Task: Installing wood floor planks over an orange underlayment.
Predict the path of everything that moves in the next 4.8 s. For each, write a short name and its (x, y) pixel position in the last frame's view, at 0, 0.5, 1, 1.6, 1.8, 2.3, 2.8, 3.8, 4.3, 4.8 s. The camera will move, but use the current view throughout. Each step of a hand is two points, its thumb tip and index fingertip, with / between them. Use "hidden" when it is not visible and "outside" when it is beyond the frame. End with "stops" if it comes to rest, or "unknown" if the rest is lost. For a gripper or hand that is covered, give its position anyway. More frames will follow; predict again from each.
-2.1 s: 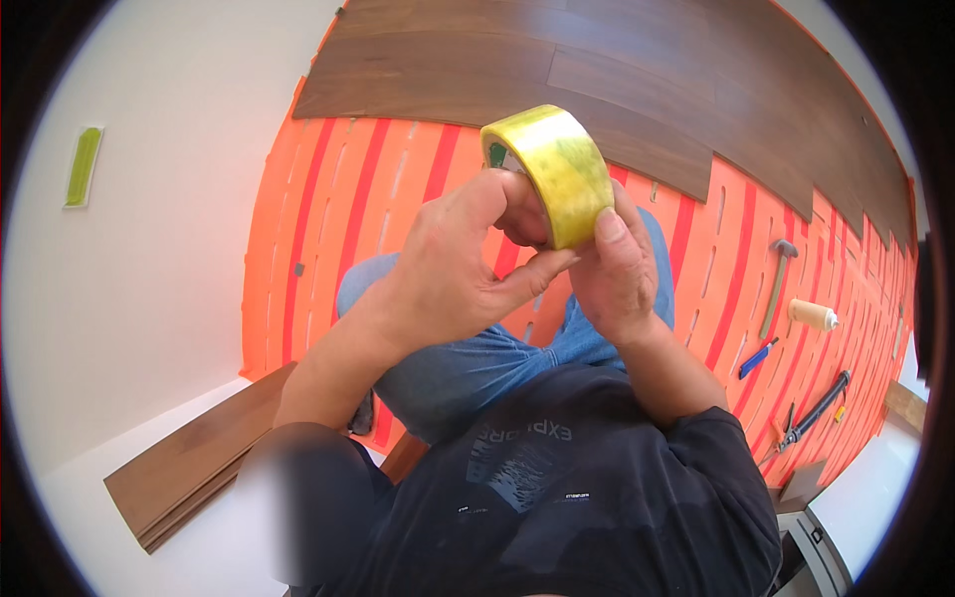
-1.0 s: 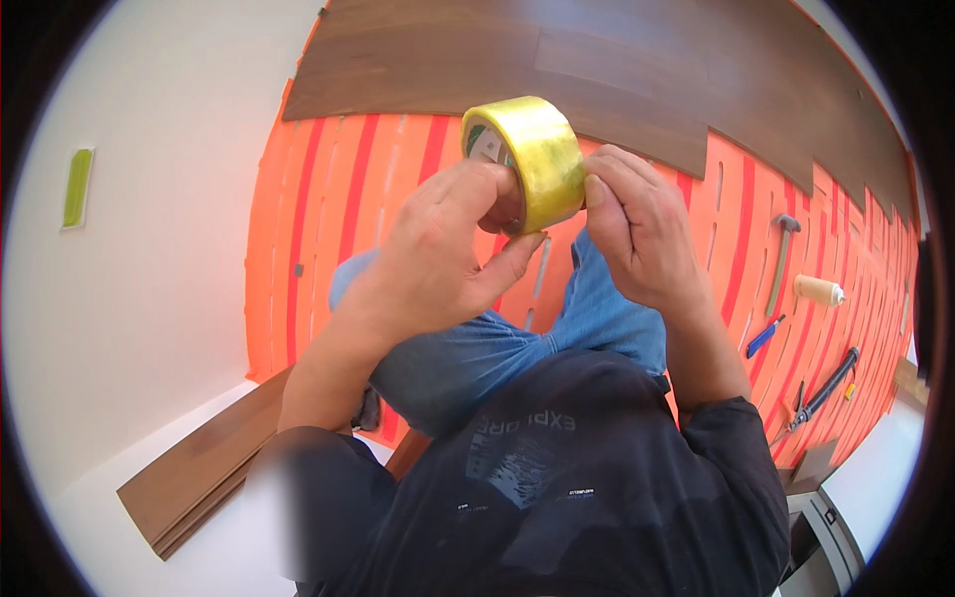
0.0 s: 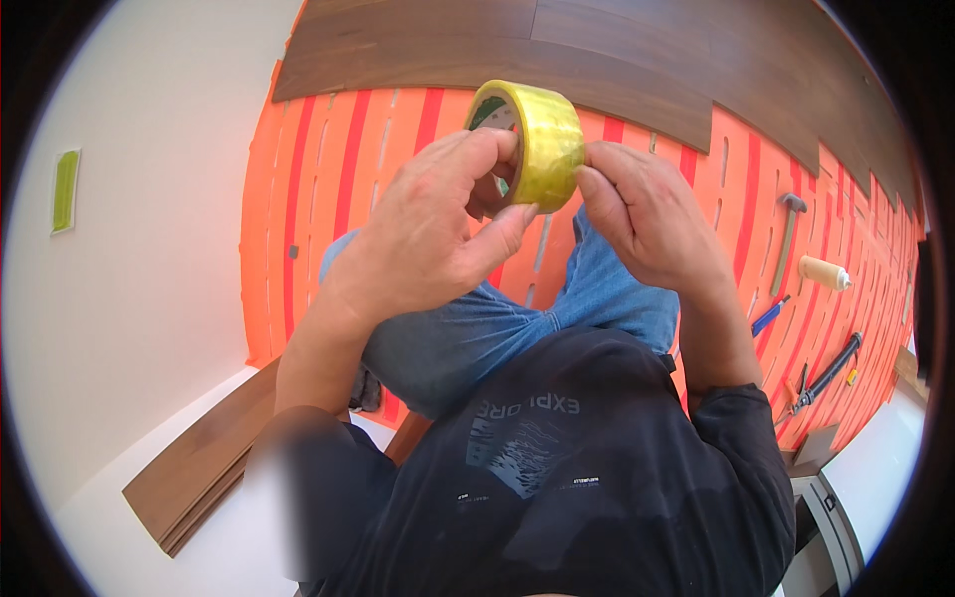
yellowish clear tape roll: (524, 146) (521, 142) (532, 138) (531, 138) (563, 145) (562, 158) (539, 165) (570, 163) (720, 217) (611, 210)
small scrap of clear tape: hidden hidden hidden hidden hidden hidden hidden (532, 173) (193, 267) (321, 204)
left hand: (517, 211)/(522, 155) (511, 185)/(510, 133) (435, 95)/(430, 57) (474, 108)/(456, 105) (402, 77)/(395, 83) (514, 127)/(513, 107) (488, 117)/(471, 113) (512, 188)/(509, 150) (156, 223)/(180, 240) (281, 213)/(305, 192)
right hand: (580, 183)/(578, 178) (577, 175)/(571, 173) (535, 202)/(528, 154) (519, 199)/(543, 135) (539, 185)/(570, 130) (533, 235)/(559, 152) (517, 211)/(541, 147) (546, 184)/(550, 184) (708, 187)/(703, 191) (619, 183)/(606, 191)

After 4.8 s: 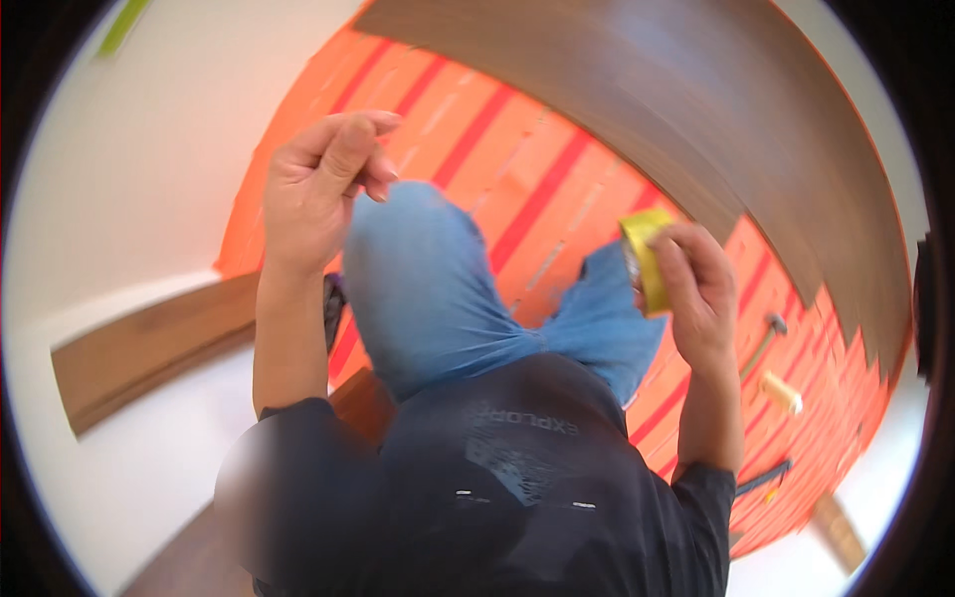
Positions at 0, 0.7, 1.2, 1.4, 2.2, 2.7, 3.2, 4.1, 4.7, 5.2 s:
yellowish clear tape roll: (648, 261) (591, 268) (427, 151) (359, 157) (323, 40) (313, 88) (316, 87) (320, 93) stops
small scrap of clear tape: (379, 137) (407, 227) (423, 272) stops
left hand: (363, 124)/(391, 116) (370, 224)/(379, 188) (407, 105)/(419, 91) (328, 119)/(335, 117) (255, 252)/(253, 262) (240, 283)/(245, 285) (238, 280)/(243, 282) (237, 279)/(241, 283) (238, 279)/(241, 282) (243, 249)/(234, 274)
right hand: (665, 242)/(649, 244) (603, 248)/(592, 249) (404, 108)/(401, 121) (332, 127)/(336, 130) (329, 38)/(327, 44) (306, 90)/(307, 97) (308, 91)/(312, 96) (313, 94)/(320, 95) stops

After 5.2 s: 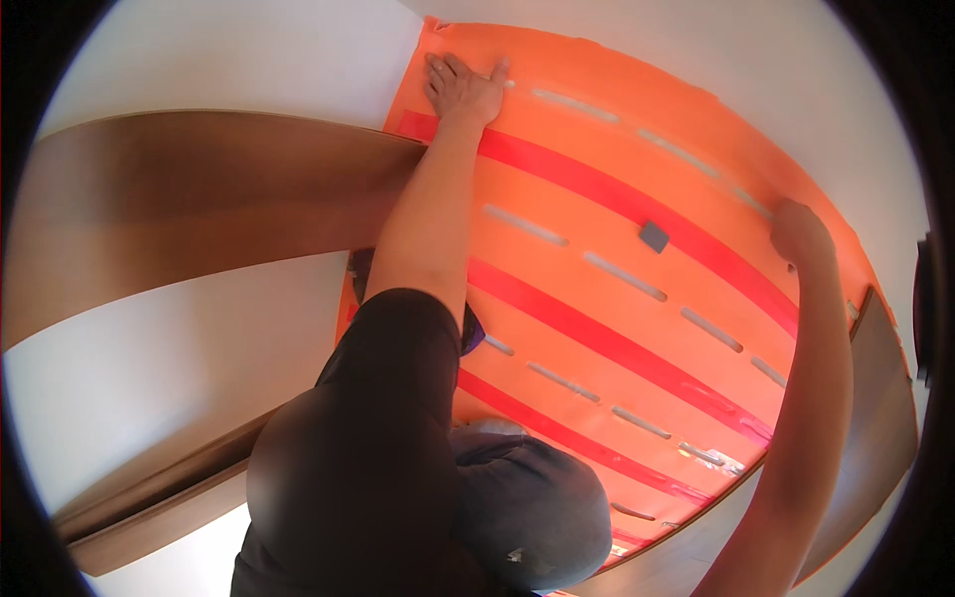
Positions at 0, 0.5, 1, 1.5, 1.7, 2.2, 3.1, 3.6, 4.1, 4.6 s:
yellowish clear tape roll: (786, 248) (790, 241) (796, 257) (871, 325) (864, 337) hidden hidden (878, 336) (869, 336) (865, 322)
left hand: (498, 62)/(445, 54) (661, 129)/(597, 81) (760, 232)/(769, 189) unknown
right hand: (790, 230)/(785, 231) (789, 229)/(783, 237) (778, 237)/(775, 238) (860, 329)/(854, 321) (857, 326)/(848, 315) (842, 305)/(836, 301) (845, 307)/(840, 305) (879, 359)/(882, 323) (867, 346)/(867, 336) (862, 327)/(868, 315)

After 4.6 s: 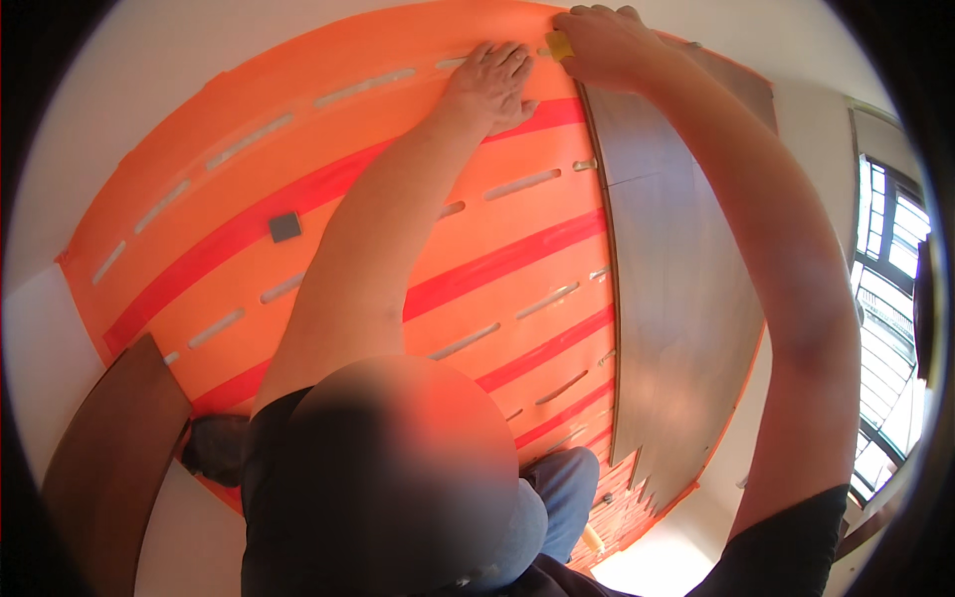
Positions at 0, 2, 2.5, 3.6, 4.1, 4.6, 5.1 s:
yellowish clear tape roll: (564, 45) (597, 110) (597, 110) (515, 34) (497, 44) (477, 49) (481, 49)
blue utility knife: hidden (538, 519) (656, 458) (541, 44) (547, 53) (556, 75) (547, 62)
left hand: (532, 99)/(526, 53) (411, 550)/(381, 526) (593, 288)/(585, 259) (527, 11)/(502, 4) (524, 33)/(499, 39) (514, 36)/(496, 36) (514, 41)/(499, 40)
right hand: (578, 53)/(577, 39) (527, 512)/(519, 517) (646, 448)/(647, 442) (521, 66)/(520, 57) (526, 71)/(525, 57) (547, 92)/(547, 85) (548, 88)/(547, 85)

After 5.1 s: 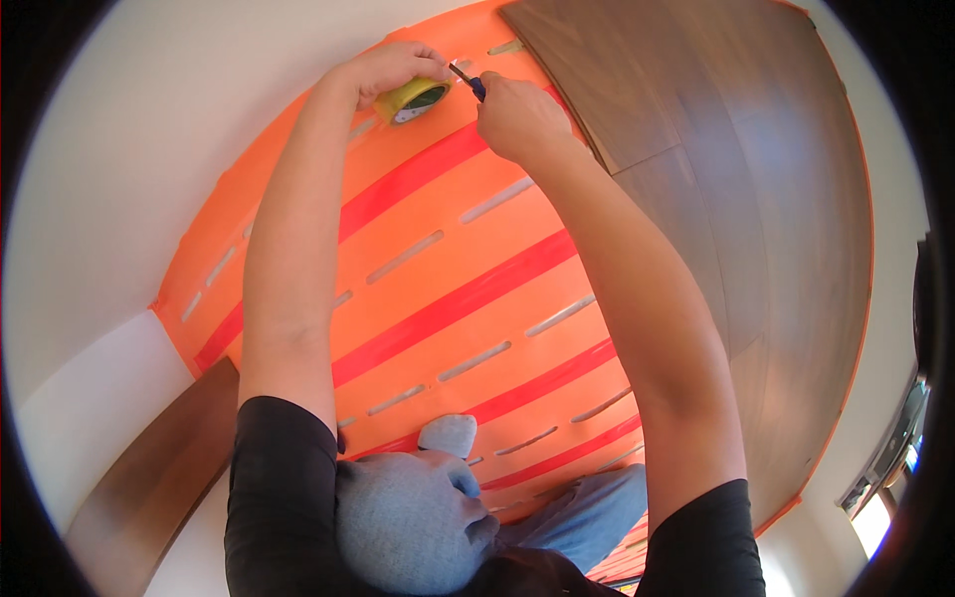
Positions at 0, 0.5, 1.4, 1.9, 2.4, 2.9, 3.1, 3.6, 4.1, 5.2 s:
yellowish clear tape roll: (413, 99) (410, 99) (407, 103) (406, 103) (414, 100) (414, 95) (416, 95) (412, 105) (381, 125) (334, 483)
blue utility knife: (475, 85) (485, 94) (500, 219) (500, 219) (500, 219) (500, 219) (500, 219) (500, 219) (475, 212) (547, 440)
left hand: (445, 74)/(441, 76) (442, 73)/(439, 75) (430, 83)/(424, 78) (431, 86)/(421, 77) (432, 90)/(424, 79) (436, 90)/(423, 78) (438, 90)/(426, 78) (433, 87)/(419, 74) (400, 104)/(371, 83) (356, 478)/(303, 431)
right hand: (492, 109)/(498, 104) (509, 123)/(512, 115) (482, 126)/(487, 105) (481, 106)/(481, 66) (486, 115)/(490, 71) (483, 114)/(495, 79) (479, 107)/(485, 77) (496, 148)/(498, 125) (490, 259)/(512, 224) (548, 453)/(565, 437)

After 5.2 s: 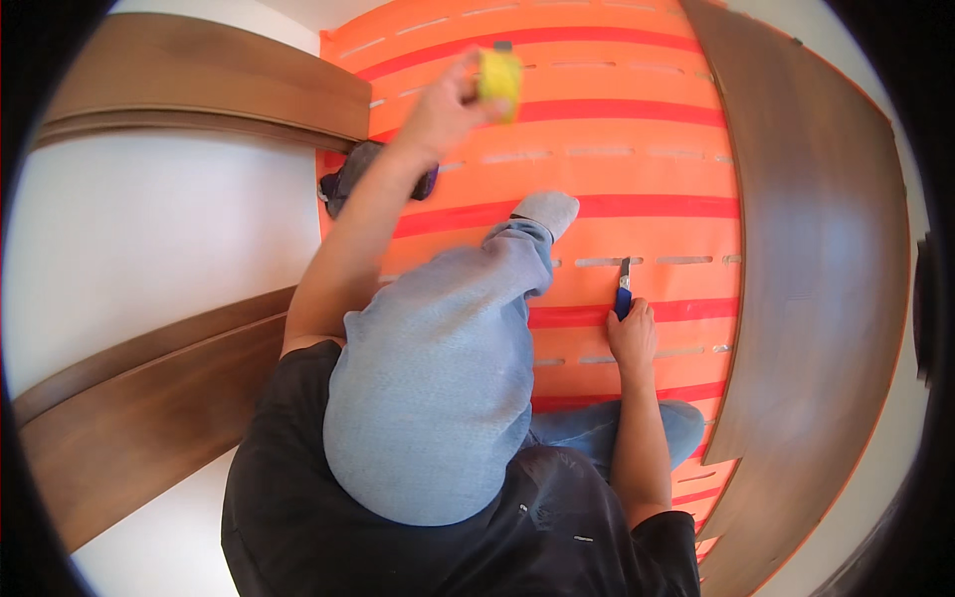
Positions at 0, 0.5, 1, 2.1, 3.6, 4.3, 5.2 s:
yellowish clear tape roll: (498, 85) (606, 247) (635, 330) (648, 336) (652, 347) (652, 347) hidden
black caulking gun: hidden hidden hidden outside (538, 596) hidden (750, 169)
dark gray cloth: (373, 179) (373, 179) (357, 182) hidden hidden hidden (378, 144)
left hand: (511, 106)/(491, 60) (586, 259)/(610, 225) (410, 207)/(407, 185) (488, 172)/(493, 169) (597, 488)/(591, 473) (750, 345)/(735, 334) (718, 106)/(732, 121)
right hand: (617, 312)/(637, 303) (589, 267)/(591, 248) (622, 349)/(626, 343) (629, 343)/(628, 344) (519, 587)/(521, 586) outside (768, 372)/(767, 338)

